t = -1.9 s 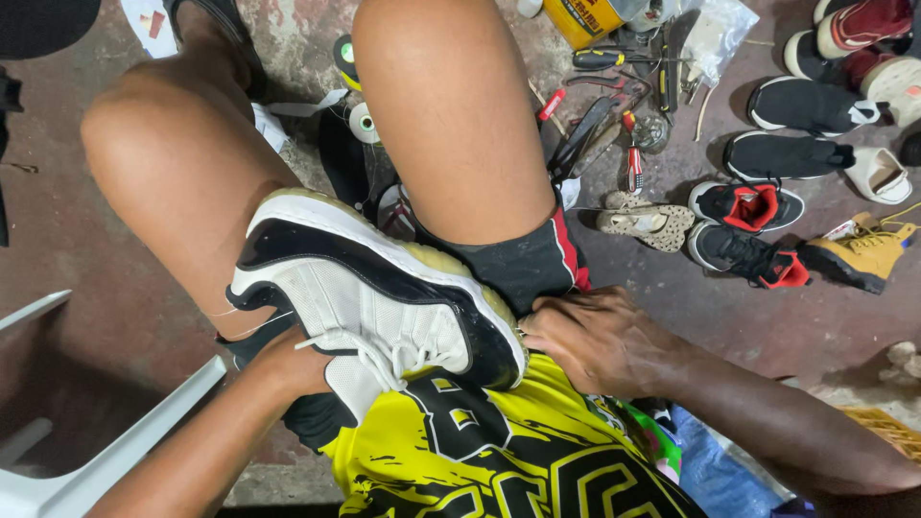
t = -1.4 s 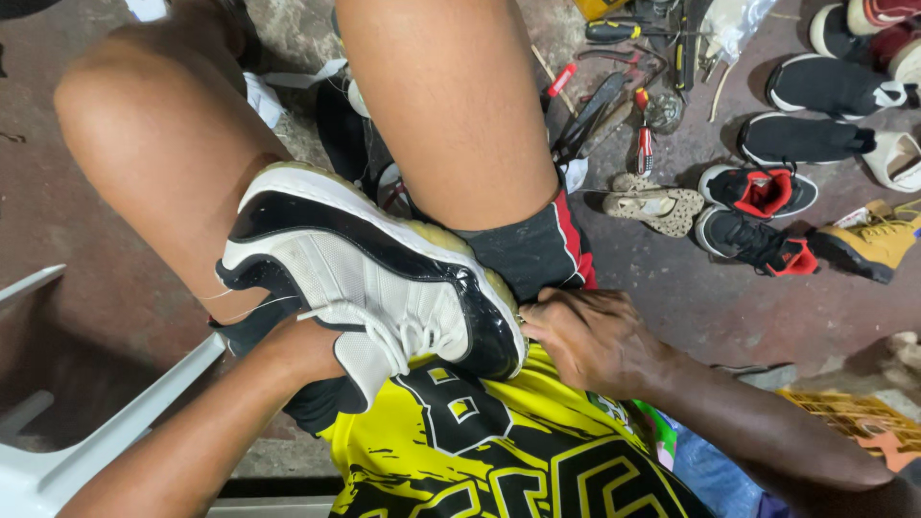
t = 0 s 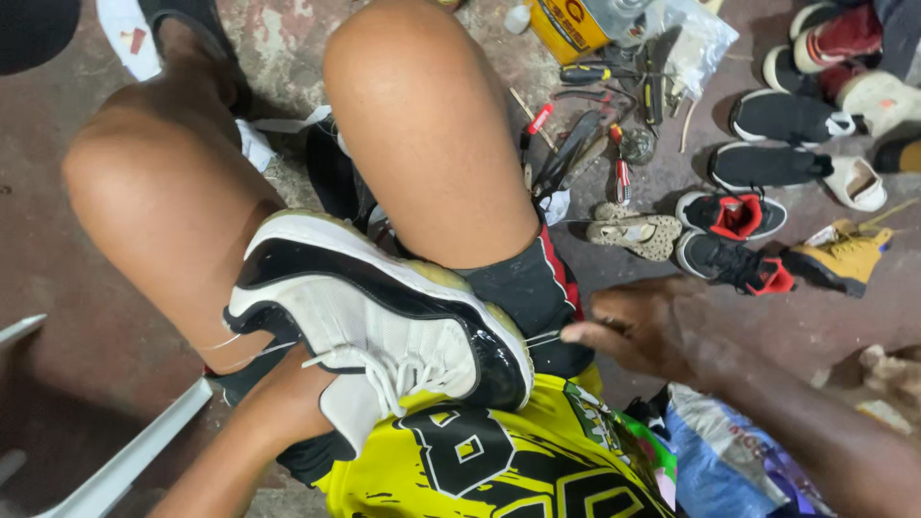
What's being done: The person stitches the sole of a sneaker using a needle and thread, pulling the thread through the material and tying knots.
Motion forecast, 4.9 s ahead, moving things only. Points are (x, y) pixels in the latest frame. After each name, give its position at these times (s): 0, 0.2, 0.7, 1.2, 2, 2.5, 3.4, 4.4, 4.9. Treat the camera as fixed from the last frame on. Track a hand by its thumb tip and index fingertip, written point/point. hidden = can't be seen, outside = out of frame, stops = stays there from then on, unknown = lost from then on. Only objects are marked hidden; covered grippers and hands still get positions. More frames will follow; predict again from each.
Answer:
white and black sneaker: (386, 324) (382, 310) (385, 307) (388, 312) (400, 315) (373, 309) (386, 310) (397, 307) (383, 299)
brass-handled stitching awl: (573, 331) (619, 317) (619, 318) (575, 353) (594, 342) (582, 337) (563, 329) (556, 323) (553, 327)
white stitching thread: (541, 340) (555, 329) (573, 326) (544, 352) (565, 345) (588, 237) (551, 323) (193, 324) (211, 310)
left hand: (372, 389)/(385, 360) (305, 386)/(325, 350) (545, 361)/(552, 331) (538, 334)/(538, 310) (583, 398)/(586, 264) (565, 392)/(553, 250) (275, 380)/(266, 361) (34, 365)/(43, 369) (318, 355)/(313, 332)
right hand: (569, 339)/(624, 327) (594, 328)/(661, 312) (583, 330)/(647, 324) (547, 370)/(545, 341) (573, 343)/(570, 326) (803, 192)/(790, 178) (540, 371)/(531, 302) (520, 369)/(520, 294) (514, 374)/(516, 299)

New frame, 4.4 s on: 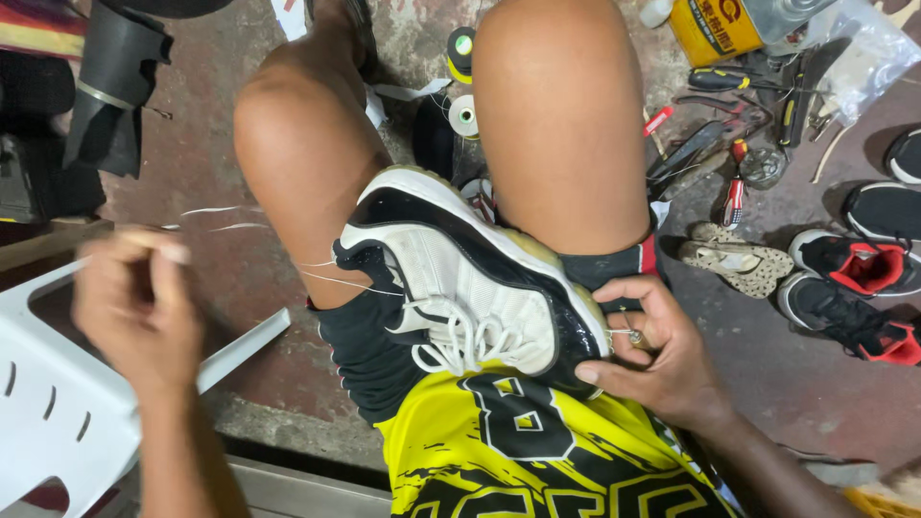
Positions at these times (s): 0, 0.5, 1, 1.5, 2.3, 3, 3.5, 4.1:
white and black sneaker: (475, 285) (467, 274) (463, 276) (457, 271) (441, 268) (453, 260) (476, 275) (477, 319)
brass-handled stitching awl: (635, 338) (632, 341) (627, 339) (651, 343) (715, 278) (620, 266) (690, 320) (676, 408)
white stitching thread: (295, 259) (308, 254) (298, 268) (295, 264) (611, 336) (595, 273) (600, 330) (618, 299)
left hand: (173, 265)/(179, 270) (399, 313)/(397, 291) (390, 318)/(418, 299) (374, 307)/(385, 296) (380, 320)/(395, 294) (364, 312)/(351, 279) (578, 377)/(580, 298) (570, 402)/(574, 325)
right hand: (585, 375)/(602, 300) (580, 378)/(598, 305) (575, 382)/(590, 306) (609, 393)/(604, 283) (671, 287)/(673, 318) (598, 280)/(607, 308) (708, 284)/(655, 290) (648, 394)/(618, 364)

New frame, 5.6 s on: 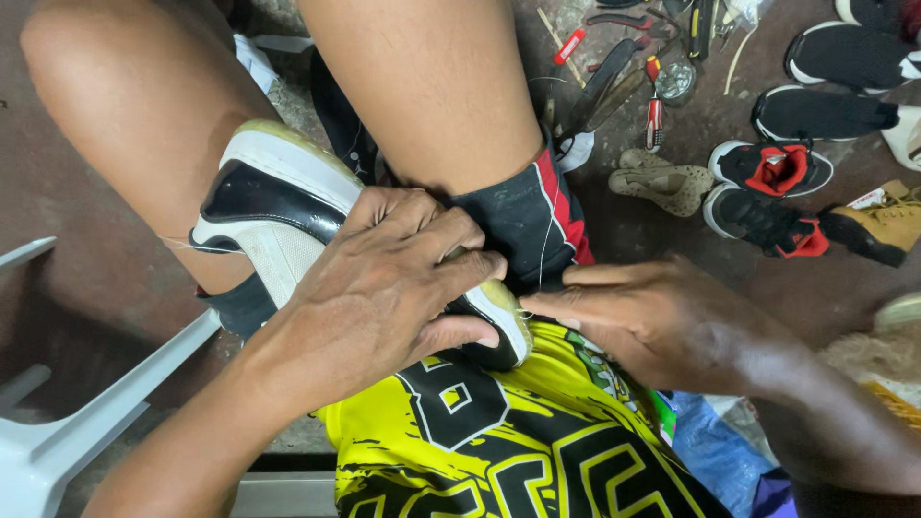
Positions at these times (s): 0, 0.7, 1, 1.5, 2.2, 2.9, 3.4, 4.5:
white and black sneaker: (338, 245) (330, 220) (331, 208) (371, 244) (431, 248) (339, 251) (364, 255) (389, 256)
brass-handled stitching awl: (535, 315) (523, 305) (519, 306) (545, 293) (578, 267) (583, 301) (583, 301) (565, 282)
white stitching thread: (545, 248) (545, 248) (545, 248) (433, 258) (257, 274) (334, 303) (248, 279) (236, 274)
left hand: (486, 346)/(493, 265) (484, 327)/(494, 256) (485, 315)/(494, 255) (357, 319)/(316, 253) (133, 312)/(37, 273) (202, 344)/(221, 345) (302, 321)/(312, 299) (373, 308)/(378, 241)
right hand: (587, 328)/(533, 303) (550, 320)/(545, 309) (545, 325)/(536, 303) (543, 312)/(543, 297) (585, 281)/(570, 271) (379, 382)/(307, 339) (369, 438)/(341, 414) (573, 291)/(567, 263)

